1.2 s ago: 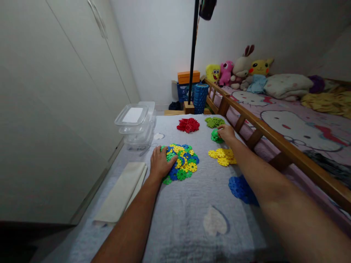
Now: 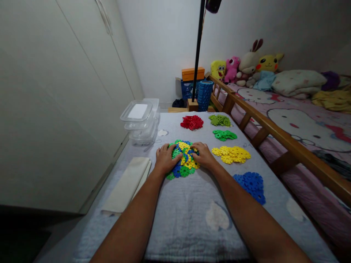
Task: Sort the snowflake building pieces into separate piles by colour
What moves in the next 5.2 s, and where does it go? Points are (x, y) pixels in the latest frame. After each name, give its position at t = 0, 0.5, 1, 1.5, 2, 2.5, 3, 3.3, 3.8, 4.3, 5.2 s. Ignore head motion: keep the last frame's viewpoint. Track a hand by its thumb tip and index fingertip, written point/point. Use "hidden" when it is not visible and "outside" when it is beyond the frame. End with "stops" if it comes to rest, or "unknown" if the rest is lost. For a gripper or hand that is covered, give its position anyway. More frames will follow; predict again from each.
blue snowflake piece: (192, 152) (192, 152) (215, 160) (238, 179) hidden hidden hidden hidden hidden hidden hidden
blue snowflake piece: hidden hidden (201, 157) (201, 157) (201, 157) (202, 157) (221, 152) (233, 173) hidden hidden hidden
yellow snowflake piece: (196, 164) (196, 164) (196, 164) (196, 164) (196, 164) (196, 164) (196, 164) (196, 164) (196, 164) (197, 164) (231, 153)
left hand: (180, 154)/(176, 146) (180, 154)/(177, 146) (179, 153)/(177, 147) (178, 152)/(177, 147) (178, 153)/(176, 147) (178, 153)/(176, 147) (177, 153)/(175, 147) (177, 153)/(176, 147) (177, 154)/(176, 148) (176, 153)/(175, 147) (173, 152)/(175, 146)
right hand: (193, 154)/(189, 149) (194, 151)/(193, 149) (217, 158)/(218, 158) (243, 178)/(242, 179) (209, 160)/(203, 156) (205, 159)/(201, 157) (223, 151)/(222, 151) (235, 171)/(232, 171) (243, 173)/(237, 172) (199, 167)/(197, 162) (233, 152)/(231, 151)

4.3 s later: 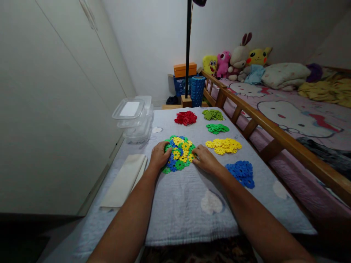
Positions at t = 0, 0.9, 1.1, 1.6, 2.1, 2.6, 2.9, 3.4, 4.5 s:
yellow snowflake piece: (191, 157) (223, 145) (224, 145) hidden hidden hidden hidden hidden hidden
green snowflake piece: hidden (193, 155) (193, 155) (193, 155) (193, 154) (217, 129) (217, 129) (215, 130) hidden
left hand: (171, 148)/(170, 143) (168, 147)/(170, 142) (168, 147)/(169, 141) (170, 147)/(169, 142) (172, 148)/(170, 143) (180, 175)/(173, 144) (180, 177)/(173, 146) (182, 164)/(174, 144) (181, 160)/(173, 139)
right hand: (194, 160)/(192, 155) (225, 143)/(223, 143) (226, 142)/(224, 141) (197, 151)/(193, 146) (194, 156)/(193, 153) (217, 129)/(219, 127) (217, 125)/(220, 123) (215, 126)/(217, 124) (190, 150)/(187, 140)

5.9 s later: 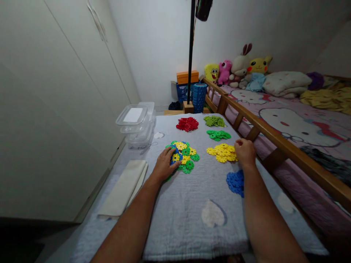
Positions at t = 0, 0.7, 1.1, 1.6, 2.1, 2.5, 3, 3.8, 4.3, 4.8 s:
green snowflake piece: hidden hidden hidden (192, 162) (192, 160) (201, 148) (232, 132) hidden hidden hidden
yellow snowflake piece: hidden hidden hidden hidden hidden hidden hidden (183, 146) (183, 146) (191, 144)
left hand: (180, 161)/(177, 150) (175, 156)/(172, 150) stops
right hand: (235, 142)/(232, 141) (189, 165)/(189, 162) (191, 164)/(191, 163) (196, 162)/(191, 159) (196, 160)/(191, 158) (205, 147)/(202, 145) (235, 132)/(233, 132) (220, 133)/(218, 131) (185, 150)/(181, 144) (195, 144)/(191, 143)

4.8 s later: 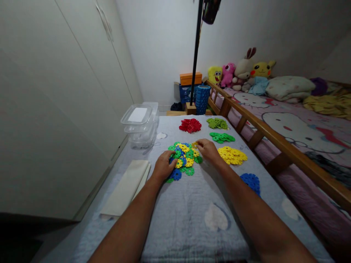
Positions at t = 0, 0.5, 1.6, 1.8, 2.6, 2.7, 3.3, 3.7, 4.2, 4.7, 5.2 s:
yellow snowflake piece: (195, 145) (234, 150) hidden hidden hidden hidden hidden hidden hidden hidden hidden
green snowflake piece: (190, 154) (190, 154) (190, 154) (190, 155) (223, 136) (230, 134) (231, 137) hidden hidden hidden hidden
yellow snowflake piece: hidden hidden hidden hidden hidden hidden hidden (185, 148) (184, 151) (190, 151) (229, 148)
right hand: (198, 146)/(194, 144) (234, 149)/(232, 148) (192, 158)/(189, 151) (191, 159)/(189, 153) (223, 135)/(225, 134) (231, 135)/(234, 133) (232, 135)/(231, 134) (194, 146)/(192, 144) (186, 153)/(184, 151) (192, 153)/(188, 153) (232, 146)/(229, 146)

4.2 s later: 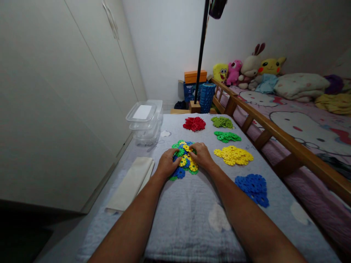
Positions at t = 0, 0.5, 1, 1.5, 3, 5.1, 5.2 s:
yellow snowflake piece: (188, 149) (194, 149) (234, 147) (236, 152) hidden hidden hidden
green snowflake piece: hidden hidden (203, 158) (203, 158) (201, 153) hidden (236, 138)
right hand: (190, 152)/(188, 150) (196, 151)/(192, 152) (237, 146)/(235, 145) (239, 150)/(237, 151) (204, 152)/(201, 152) unknown

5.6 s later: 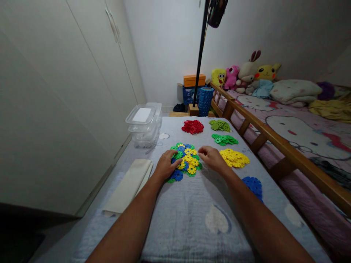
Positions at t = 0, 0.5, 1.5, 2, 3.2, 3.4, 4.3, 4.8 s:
yellow snowflake piece: hidden (194, 160) (227, 155) hidden hidden hidden hidden hidden
yellow snowflake piece: hidden hidden hidden hidden (196, 155) (206, 151) (239, 156) hidden
left hand: (181, 160)/(179, 153) (186, 173)/(182, 153) (182, 163)/(179, 152) (182, 174)/(175, 150) (187, 167)/(183, 150) (185, 172)/(181, 150) (176, 173)/(176, 155) (176, 168)/(176, 154)
right hand: (201, 153)/(199, 153) (194, 164)/(193, 158) (231, 153)/(228, 151) (204, 156)/(202, 156) (198, 157)/(196, 158) (209, 150)/(207, 150) (244, 154)/(241, 153) (195, 162)/(192, 157)

